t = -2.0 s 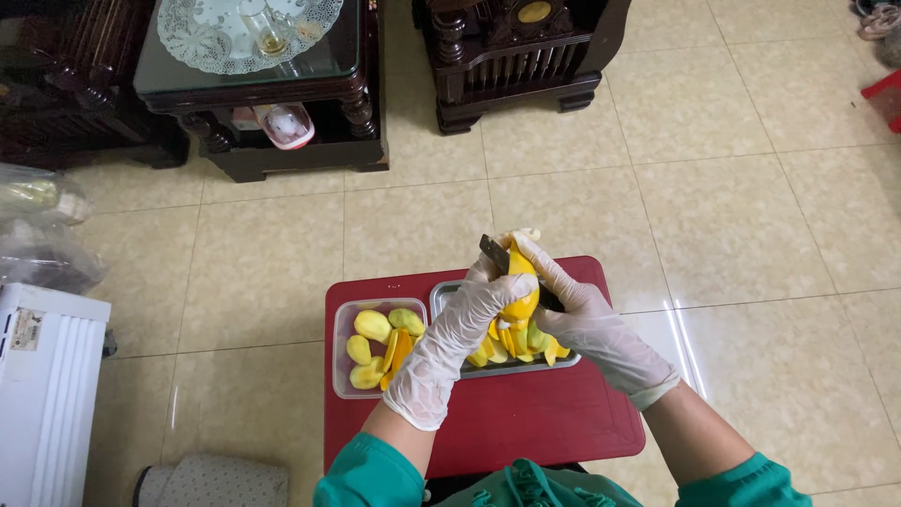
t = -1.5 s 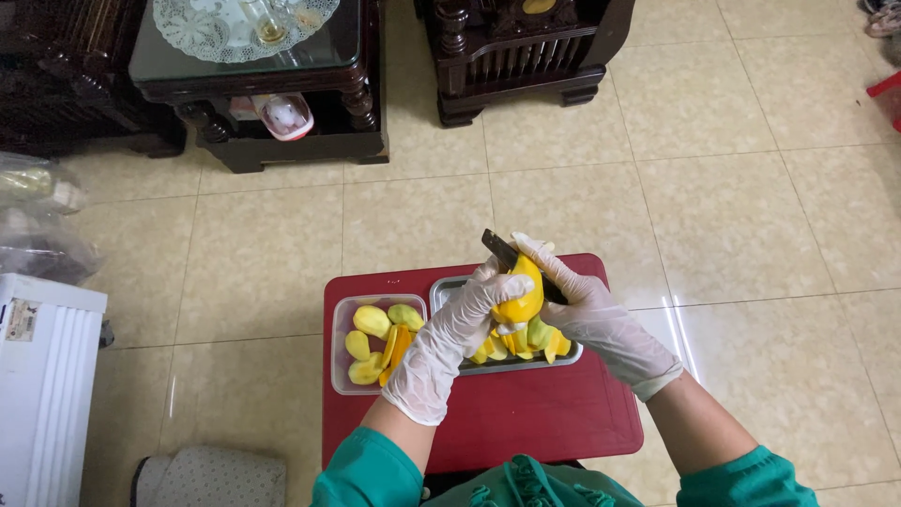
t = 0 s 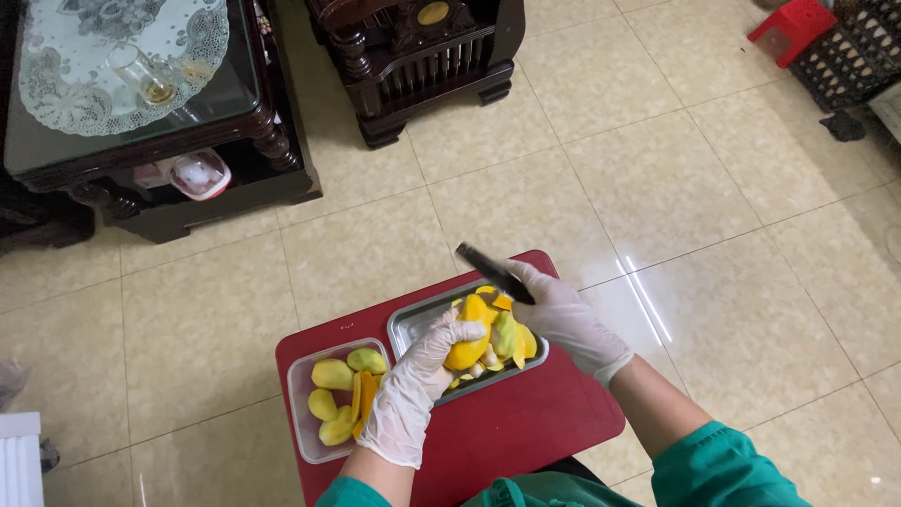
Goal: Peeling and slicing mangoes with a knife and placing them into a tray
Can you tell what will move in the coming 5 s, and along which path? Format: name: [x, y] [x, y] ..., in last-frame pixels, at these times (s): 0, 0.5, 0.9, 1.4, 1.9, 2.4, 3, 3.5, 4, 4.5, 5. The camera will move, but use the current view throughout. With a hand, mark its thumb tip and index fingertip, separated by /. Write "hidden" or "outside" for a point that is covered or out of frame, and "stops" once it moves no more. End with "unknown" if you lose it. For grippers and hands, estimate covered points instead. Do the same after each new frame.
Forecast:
dark-bladed knife: [504, 277] [495, 303] [509, 307] [449, 329] [437, 331] [488, 352] [447, 366] [443, 372] [444, 358] [457, 353] [460, 342]
peeled orange mango: [469, 332] [465, 336] [424, 344] [371, 362] [366, 371] [379, 328] [388, 306] [398, 319] [418, 320] [426, 325] [440, 326]
orange mango slice: hidden hidden [486, 299] [450, 341] [439, 348] [441, 342] hidden hidden hidden hidden hidden
left hand: [492, 329]/[496, 304] [480, 305]/[470, 290] [422, 307]/[422, 298] [338, 336]/[357, 321] [339, 347]/[354, 329] [343, 303]/[357, 289] [347, 276]/[365, 259] [365, 286]/[379, 273] [380, 286]/[398, 273] [391, 291]/[407, 281] [403, 290]/[413, 279]
right hand: [506, 311]/[490, 262] [475, 320]/[476, 265] [486, 307]/[484, 268] [454, 363]/[445, 315] [441, 358]/[435, 318] [453, 326]/[437, 277] [447, 393]/[433, 320] [435, 396]/[423, 321] [431, 381]/[422, 308] [448, 378]/[435, 302] [451, 365]/[436, 292]

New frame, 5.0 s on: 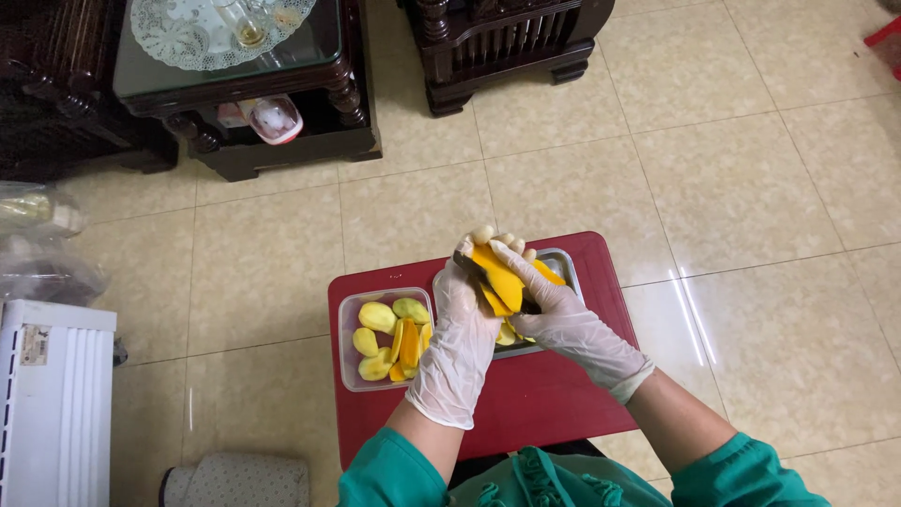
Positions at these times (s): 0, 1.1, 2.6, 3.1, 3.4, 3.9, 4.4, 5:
dark-bladed knife: [515, 296] [514, 279] [512, 284] [501, 281] [499, 284] [563, 272] [531, 295] [530, 293]
peeled orange mango: [498, 277] [511, 281] [500, 293] [511, 312] [501, 312] [494, 302] [495, 307] [432, 325]
thin orange mango slice: [494, 301] [449, 291] stops
left hand: [468, 237]/[479, 228] [502, 283]/[501, 268] [489, 302]/[495, 286] [497, 315]/[510, 297] [504, 302]/[517, 303] [507, 303]/[504, 281] [487, 295]/[486, 288] [429, 325]/[417, 320]
right hand: [503, 316]/[499, 245] [521, 319]/[511, 242] [521, 309]/[494, 247] [523, 313]/[498, 268] [531, 307]/[513, 275] [529, 275]/[526, 251] [510, 301]/[511, 252] [527, 314]/[524, 274]

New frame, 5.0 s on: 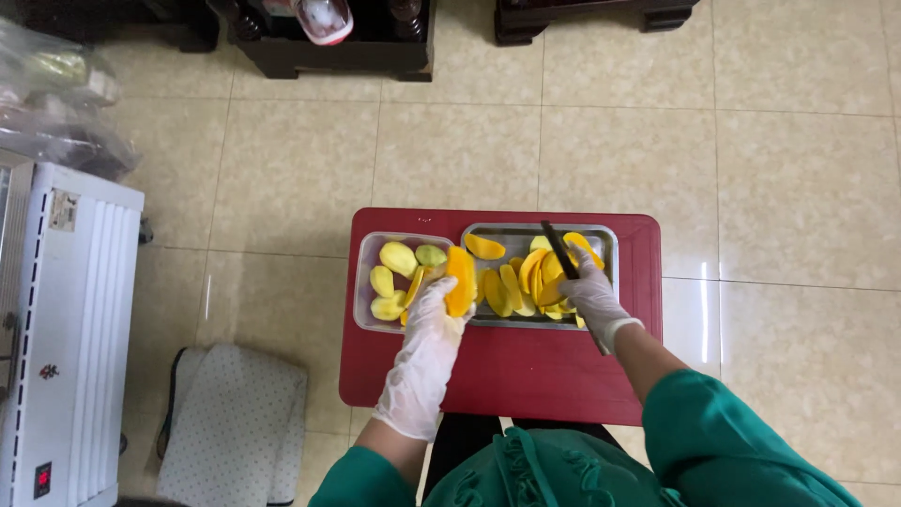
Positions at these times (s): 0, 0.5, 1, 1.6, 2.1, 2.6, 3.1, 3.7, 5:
dark-bladed knife: [569, 268] [524, 264] [562, 289] [569, 311] [567, 330] [567, 353] [583, 356] [570, 288] [556, 309]
peeled orange mango: [459, 280] [388, 322] [385, 298] [426, 296] stops
peeled pale yellow mango: [381, 280] [381, 280] [381, 280] [379, 279] [384, 282] [388, 285] [415, 279] [513, 270] [526, 242]
left hand: [455, 278]/[443, 270] [390, 322]/[373, 320] [390, 290]/[384, 279] [375, 304]/[370, 296] [392, 275]/[382, 270] [394, 289]/[394, 284] [409, 287]/[418, 264] [498, 267]/[498, 233] [521, 199]/[543, 190]
right hand: [560, 289]/[567, 245] [525, 286]/[522, 249] [555, 302]/[555, 273] [559, 326]/[560, 292] [564, 347]/[561, 315] [565, 373]/[560, 335] [554, 325]/[561, 290] [545, 280]/[571, 226] [522, 342]/[548, 243]

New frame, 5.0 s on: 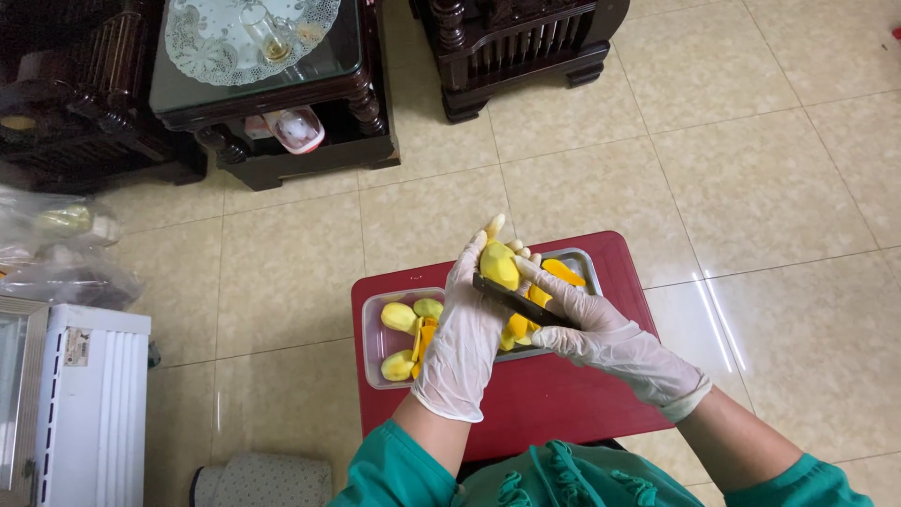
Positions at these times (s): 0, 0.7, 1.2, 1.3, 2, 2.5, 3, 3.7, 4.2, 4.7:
dark-bladed knife: [529, 308] [529, 322] [524, 319] [521, 313] [515, 307] [508, 301] [511, 309] [510, 304] [515, 296] [519, 299]
peeled pale yellow mango: [498, 266] [497, 275] [494, 275] [494, 271] [490, 278] [494, 277] [490, 278] [499, 290] [502, 293] [506, 289]
left hand: [484, 232]/[501, 221] [480, 238]/[496, 228] [474, 240]/[490, 228] [477, 237]/[492, 225] [477, 249]/[492, 237] [478, 244]/[492, 231] [476, 241]/[490, 223] [483, 245]/[495, 232] [486, 250]/[503, 238] [515, 261]/[527, 238]
right hand: [509, 343]/[510, 256] [509, 344]/[513, 263] [510, 345]/[513, 266] [509, 340]/[512, 260] [505, 333]/[510, 260] [496, 333]/[499, 255] [503, 337]/[506, 262] [505, 326]/[498, 261] [496, 327]/[497, 259] [510, 327]/[505, 248]

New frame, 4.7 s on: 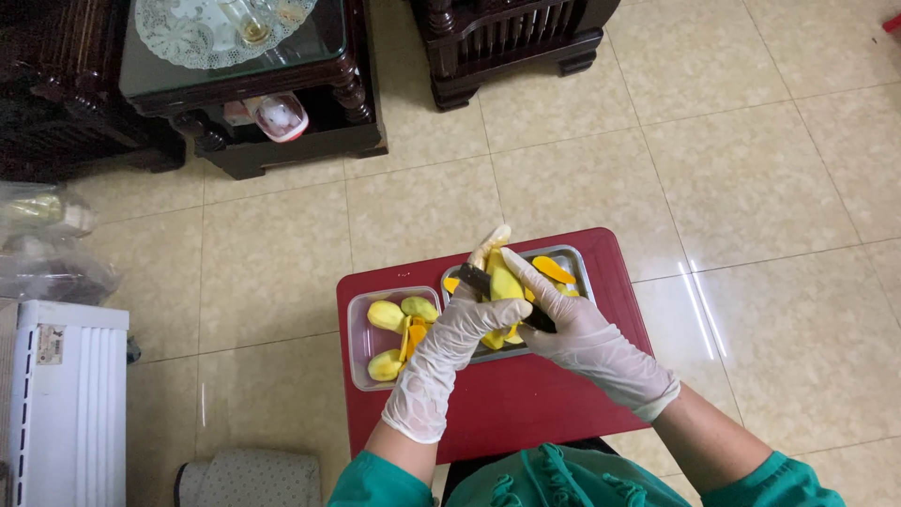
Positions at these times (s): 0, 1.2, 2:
dark-bladed knife: [515, 300] [509, 296] [514, 270]
peeled pale yellow mango: [503, 292] [501, 312] [501, 318]
left hand: [513, 263]/[524, 238] [511, 319]/[523, 298] [499, 331]/[526, 298]
right hand: [505, 329]/[500, 246] [517, 330]/[491, 266] [526, 291]/[516, 238]

